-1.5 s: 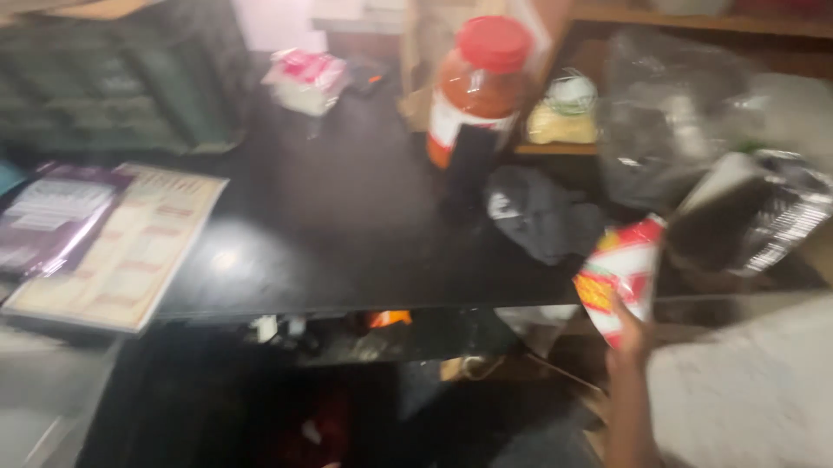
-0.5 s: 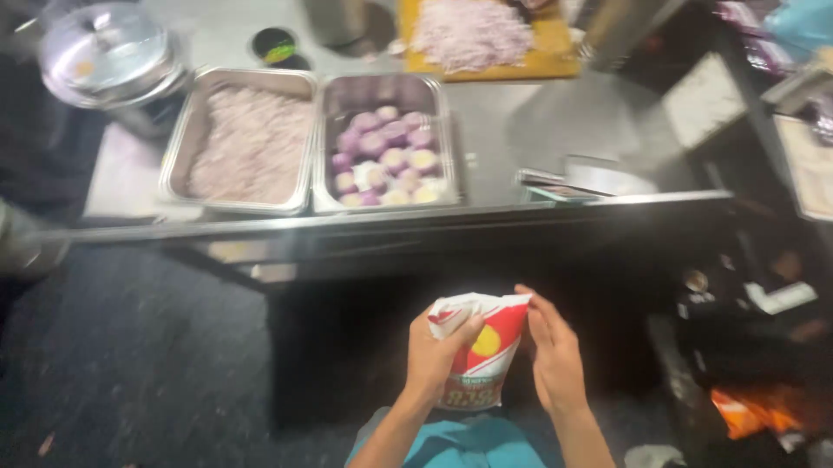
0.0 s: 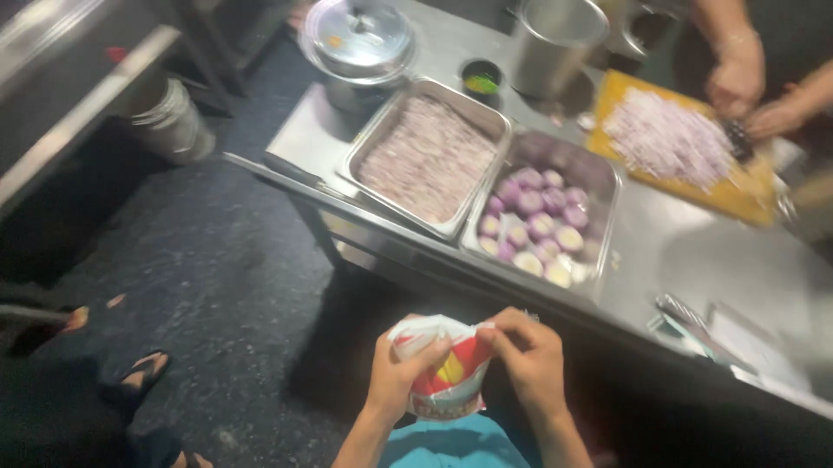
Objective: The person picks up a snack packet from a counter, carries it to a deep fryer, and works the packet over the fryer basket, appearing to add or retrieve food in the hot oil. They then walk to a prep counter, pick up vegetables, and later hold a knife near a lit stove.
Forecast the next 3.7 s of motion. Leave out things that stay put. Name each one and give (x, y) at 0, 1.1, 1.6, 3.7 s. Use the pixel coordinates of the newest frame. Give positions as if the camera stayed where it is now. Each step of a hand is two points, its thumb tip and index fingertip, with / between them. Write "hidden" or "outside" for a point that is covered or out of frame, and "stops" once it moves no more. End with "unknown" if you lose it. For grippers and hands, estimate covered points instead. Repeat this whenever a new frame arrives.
red and white oil pouch: (442, 365) (181, 201) (132, 62) outside
left hand: (441, 345)/(438, 331) (216, 191)/(208, 186) (159, 81)/(159, 77) outside

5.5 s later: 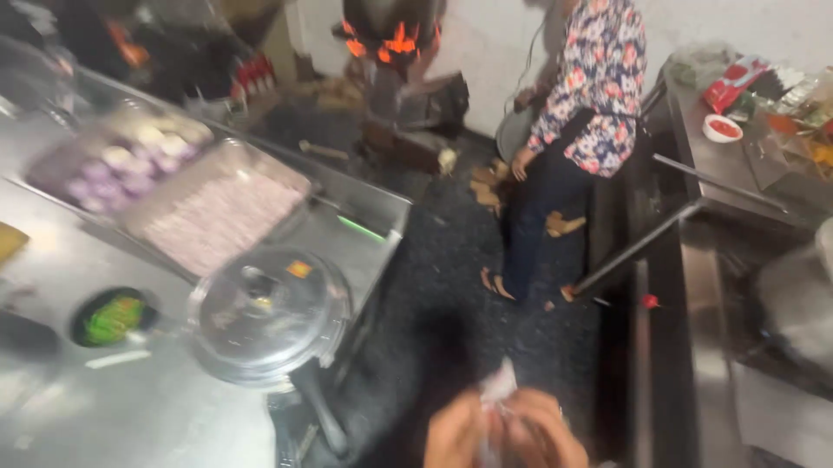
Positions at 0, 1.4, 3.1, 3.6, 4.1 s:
red and white oil pouch: (495, 413) (354, 89) hidden hidden (318, 175)
left hand: (474, 434)/(486, 439) (335, 61)/(345, 64) unknown
right hand: (513, 440)/(513, 427) (378, 119)/(358, 112) outside (97, 21)/(99, 18) (140, 78)/(135, 88)

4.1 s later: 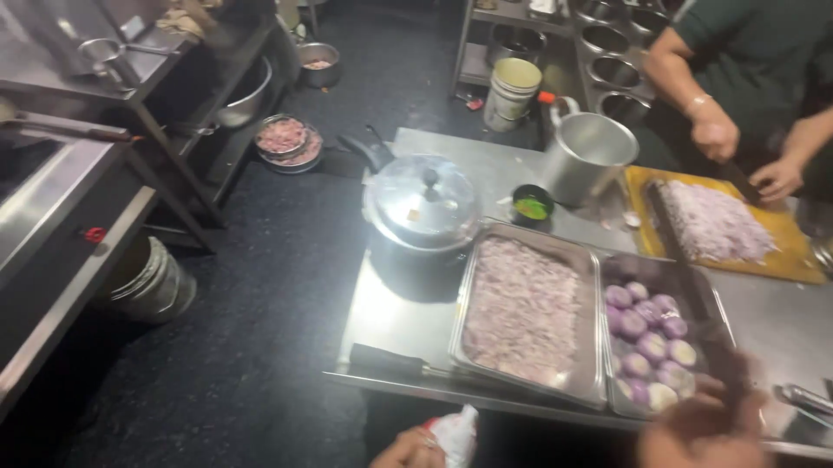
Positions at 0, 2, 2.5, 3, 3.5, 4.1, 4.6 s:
red and white oil pouch: (450, 439) (298, 85) (356, 79) (415, 73) (464, 122) (461, 117) (454, 120)
long knife with wooden handle: (700, 306) (300, 22) (382, 6) (455, 101) (432, 125) (456, 123) (447, 130)
left hand: (417, 445)/(427, 442) (290, 89)/(293, 94) unknown
right hand: (726, 396)/(715, 383) (286, 36)/(295, 38) (346, 9)/(352, 14) (412, 89)/(414, 94) (422, 115)/(427, 122) (445, 103)/(442, 114) (437, 113)/(441, 120)

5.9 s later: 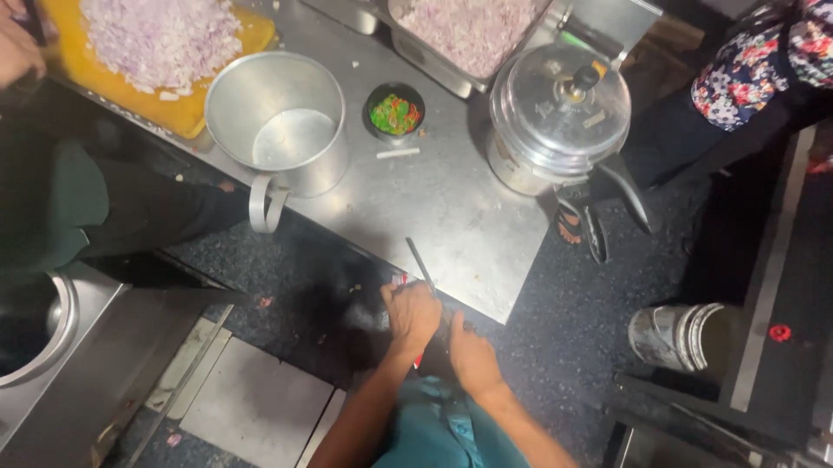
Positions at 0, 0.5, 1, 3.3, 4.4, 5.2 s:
red and white oil pouch: (409, 321) (415, 315) (415, 319) outside outside outside
left hand: (430, 293)/(429, 296) (432, 293)/(430, 295) (431, 291)/(431, 293) outside outside outside
right hand: (457, 331)/(460, 305) (460, 333)/(461, 319) (453, 328)/(457, 311) outside outside outside

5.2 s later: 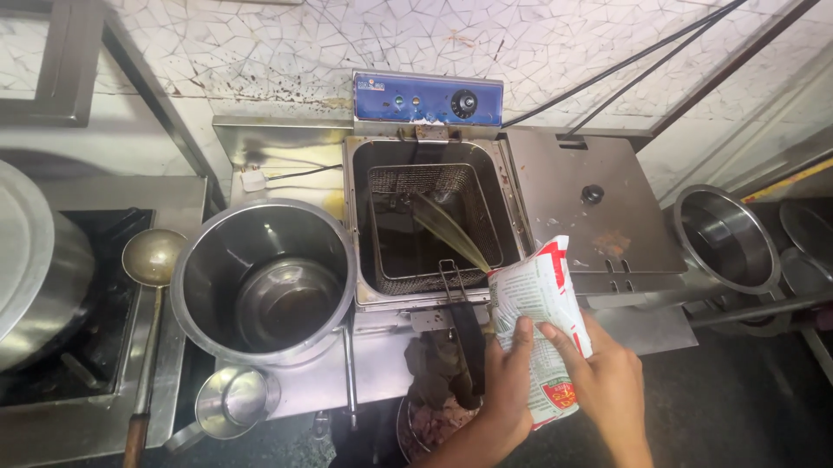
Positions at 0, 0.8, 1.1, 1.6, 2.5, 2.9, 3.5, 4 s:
red and white oil pouch: (538, 331) (519, 322) (508, 315) (480, 252) (464, 178) (456, 166) (446, 188) (448, 185)
left hand: (523, 320)/(533, 307) (510, 312)/(514, 305) (502, 306)/(504, 297) (465, 261)/(483, 262) (439, 181)/(448, 168) (436, 138)/(443, 123) (435, 155)/(435, 136) (432, 145)/(435, 137)
right hand: (547, 328)/(560, 311) (537, 326)/(538, 302) (528, 318)/(527, 297) (502, 228)/(479, 213) (489, 157)/(468, 140) (468, 157)/(469, 107) (471, 156)/(466, 150) (472, 155)/(476, 163)

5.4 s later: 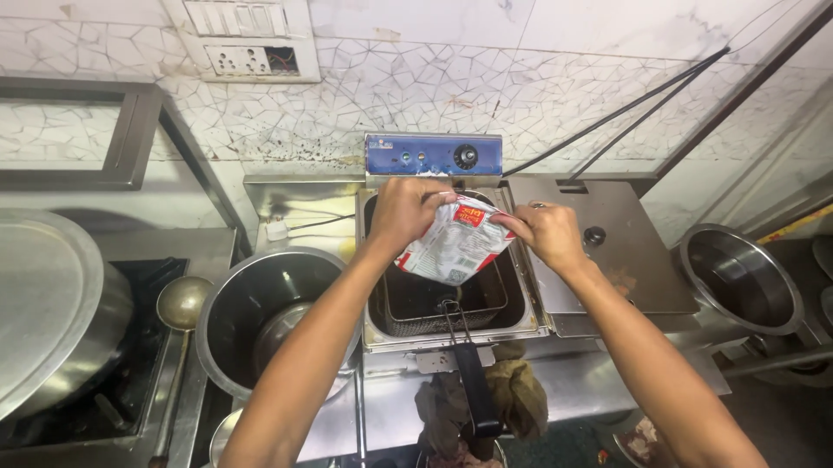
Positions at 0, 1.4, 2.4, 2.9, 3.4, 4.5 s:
red and white oil pouch: (456, 239) (459, 226) (472, 218) (466, 232) (456, 230) (456, 237)
left hand: (450, 196)/(452, 191) (445, 237)/(446, 240) (490, 183)/(491, 179) (496, 206)/(502, 191) (504, 205)/(503, 195) (491, 206)/(509, 202)
right hand: (495, 222)/(510, 224) (473, 193)/(468, 182) (508, 207)/(510, 179) (499, 198)/(481, 207) (499, 211)/(483, 213) (457, 251)/(470, 251)

